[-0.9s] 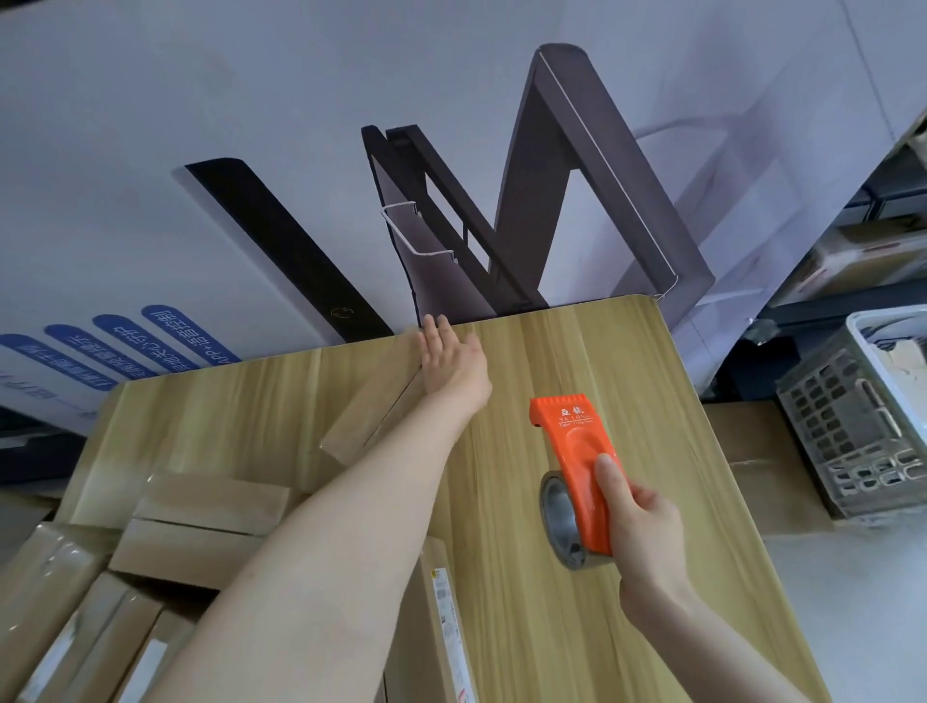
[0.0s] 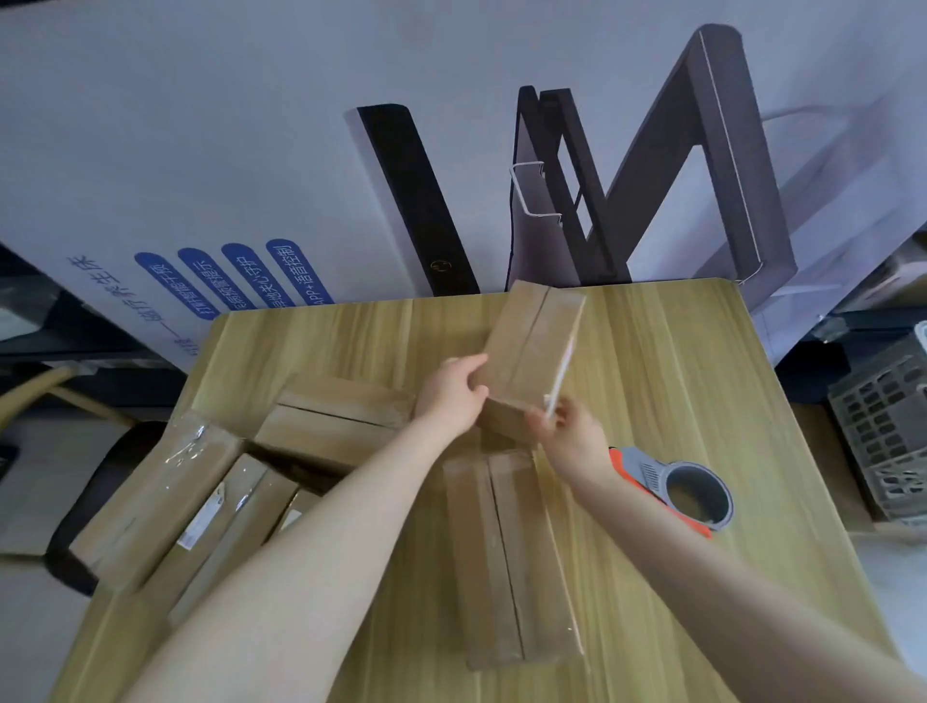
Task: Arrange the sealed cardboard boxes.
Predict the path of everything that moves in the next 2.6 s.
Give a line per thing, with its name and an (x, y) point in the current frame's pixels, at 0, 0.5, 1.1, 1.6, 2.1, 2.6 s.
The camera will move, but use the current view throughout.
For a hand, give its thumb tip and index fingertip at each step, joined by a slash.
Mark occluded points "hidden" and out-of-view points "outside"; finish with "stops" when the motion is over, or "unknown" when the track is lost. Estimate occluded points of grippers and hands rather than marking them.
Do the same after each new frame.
sealed cardboard box: (530, 355) (583, 345) (560, 357) (553, 355) stops
sealed cardboard box: (510, 558) (512, 482) (485, 358) (473, 358) stops
sealed cardboard box: (336, 425) (336, 425) (336, 425) (336, 414) (362, 387) (381, 367)
sealed cardboard box with label: (156, 499) (156, 499) (156, 499) (172, 491) (202, 467) (241, 432)
sealed cardboard box with label: (220, 536) (220, 536) (220, 536) (220, 536) (212, 515) (255, 449)
sealed cardboard box with two labels: (294, 515) (294, 515) (294, 515) (294, 515) (285, 551) (342, 451)
left hand: (482, 383)/(484, 349) (524, 418)/(493, 387) (490, 366)/(481, 316) (222, 463)/(220, 428) (175, 496)/(134, 460) (244, 449)/(204, 419)
right hand: (528, 409)/(549, 407) (597, 365)/(609, 371) (577, 372)/(596, 366) (362, 438)/(313, 397) (324, 532)/(246, 503) (407, 414)/(428, 369)

